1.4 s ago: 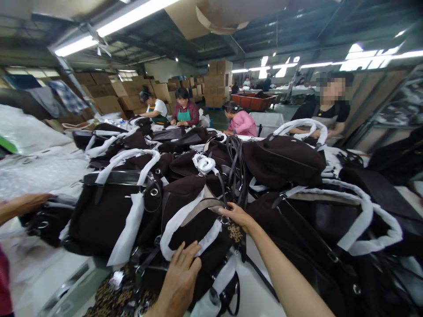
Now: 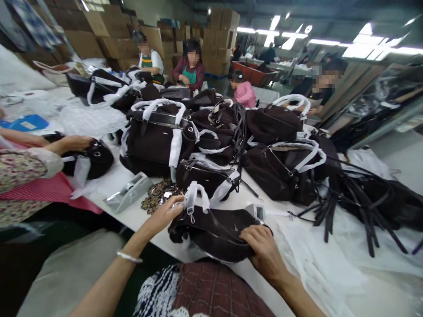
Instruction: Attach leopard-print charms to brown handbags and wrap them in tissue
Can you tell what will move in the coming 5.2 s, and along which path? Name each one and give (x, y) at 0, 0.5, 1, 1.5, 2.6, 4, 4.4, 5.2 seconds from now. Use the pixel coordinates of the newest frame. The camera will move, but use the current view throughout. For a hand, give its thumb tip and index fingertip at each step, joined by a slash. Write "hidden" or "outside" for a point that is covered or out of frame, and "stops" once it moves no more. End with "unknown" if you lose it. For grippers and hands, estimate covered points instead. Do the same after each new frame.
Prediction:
dark brown handbag with white-wrapped handles: (215, 232) (212, 233) (213, 233) (207, 226) (202, 227) (198, 224) (204, 218) (204, 219)
left hand: (183, 208)/(186, 201) (196, 212)/(188, 214) (188, 191)/(189, 192) (186, 182)/(186, 181) (176, 164)/(179, 170) (190, 208)/(191, 208) (189, 190)/(192, 192) (189, 216)/(189, 214)
right hand: (249, 248)/(240, 240) (216, 204)/(217, 201) (209, 180)/(207, 181) (212, 175)/(206, 169) (186, 199)/(193, 204) (213, 204)/(214, 194) (206, 222)/(198, 212) (207, 205)/(200, 198)

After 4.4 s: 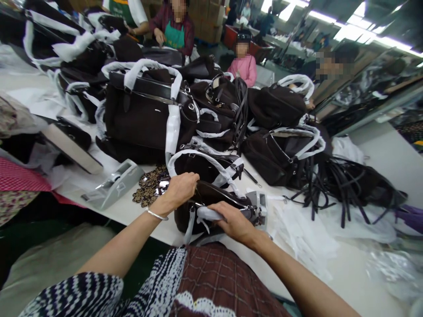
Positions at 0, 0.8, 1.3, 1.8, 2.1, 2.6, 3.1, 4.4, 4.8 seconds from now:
dark brown handbag with white-wrapped handles: (211, 210) (210, 210) (207, 211) (203, 210) (203, 209) (212, 207) (213, 218) (213, 218) (231, 235)
leopard-print charm: hidden hidden hidden hidden (259, 230) (260, 237) (281, 272) (284, 262) (258, 258)
grey tape dispenser: (258, 209) (258, 209) (258, 209) (257, 209) (273, 214) (296, 221) stops
left hand: (195, 181)/(197, 183) (196, 210)/(196, 207) (194, 219)/(194, 222) (239, 235)/(238, 215) (236, 214)/(240, 207) (232, 191)/(237, 186) (244, 249)/(239, 240) (214, 254)/(215, 243) (250, 311)/(253, 305)
right hand: (218, 217)/(208, 206) (216, 197)/(208, 190) (263, 197)/(258, 192) (255, 209)/(271, 199) (270, 210)/(286, 199) (250, 237)/(248, 226) (260, 253)/(259, 254) (259, 234)/(256, 234) (246, 224)/(246, 220)

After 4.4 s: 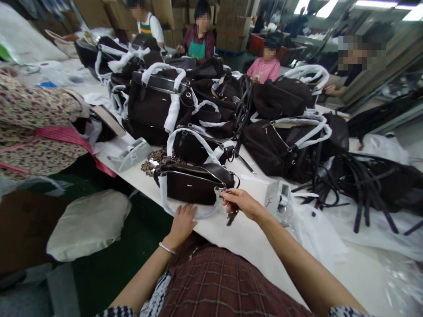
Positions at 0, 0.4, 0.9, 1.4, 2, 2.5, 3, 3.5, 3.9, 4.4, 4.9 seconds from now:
dark brown handbag with white-wrapped handles: (193, 184) (193, 183) (190, 182) (189, 173) (183, 168) (175, 157) (186, 177) (191, 182) stops
leopard-print charm: (231, 208) (210, 201) (222, 203) (213, 183) (198, 184) (206, 192) (213, 199) (218, 195) (229, 203) (221, 205) (220, 211)
left hand: (193, 217)/(196, 211) (203, 252)/(208, 249) (191, 144)/(190, 142) (209, 195)/(210, 192) (212, 184)/(212, 190) unknown
right hand: (223, 193)/(224, 197) (215, 185)/(215, 182) (244, 165)/(234, 175) (231, 147)/(234, 150) (229, 160)/(226, 167) (221, 147)/(213, 154) (236, 134)/(230, 139) (246, 170)/(244, 176) (229, 220)/(225, 216) (222, 206)/(219, 203) (214, 207)/(218, 206)

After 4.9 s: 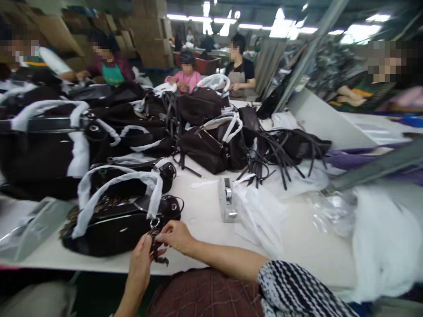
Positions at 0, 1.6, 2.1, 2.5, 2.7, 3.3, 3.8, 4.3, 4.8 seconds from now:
leopard-print charm: (155, 245) hidden (152, 240) (152, 245) (153, 242) (152, 240) (151, 240) (154, 244) (159, 258)
white tissue sheet: hidden hidden hidden hidden (263, 182) (157, 266) (155, 254) (155, 242) (157, 264)
right hand: (158, 239)/(163, 235) (268, 201)/(272, 194) (284, 190)/(282, 193) unknown

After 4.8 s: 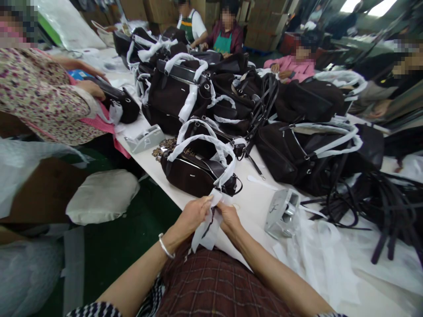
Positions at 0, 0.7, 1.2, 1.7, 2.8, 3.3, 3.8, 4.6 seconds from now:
leopard-print charm: (212, 217) (203, 223) (205, 227) (197, 232) hidden hidden hidden hidden
white tissue sheet: (210, 220) (208, 208) (206, 209) (199, 221) (201, 211) (200, 215) stops
left hand: (211, 205)/(214, 199) (213, 198)/(207, 204) (210, 201)/(209, 199) (212, 202)/(210, 200) (208, 204)/(204, 201) stops
right hand: (213, 200)/(216, 198) (218, 198)/(216, 198) (216, 198)/(218, 198) (212, 204)/(207, 207) (206, 194)/(202, 195) (307, 219)/(303, 224) (291, 222)/(291, 231) (283, 240)/(284, 246)

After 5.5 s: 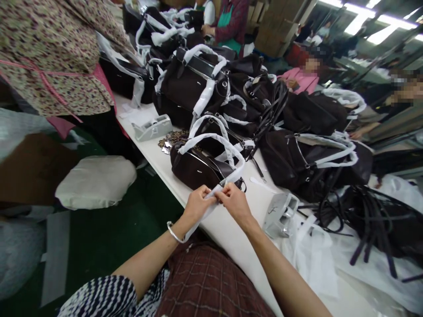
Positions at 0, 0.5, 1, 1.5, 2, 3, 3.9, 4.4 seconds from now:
white tissue sheet: (209, 203) (210, 207) (211, 203) (209, 211) (205, 218) (201, 209) (200, 205) (200, 205)
left hand: (217, 198)/(212, 197) (217, 201)/(212, 199) (212, 199)/(210, 194) (217, 200)/(212, 195) (206, 212)/(208, 214) (190, 216)/(194, 210) (192, 211)/(192, 201) (192, 212)/(191, 211)
right hand: (217, 193)/(224, 195) (224, 203)/(220, 201) (220, 197)/(220, 198) (221, 206)/(218, 206) (215, 211)/(213, 211) (198, 205)/(202, 208) (210, 194)/(211, 197) (286, 230)/(283, 232)

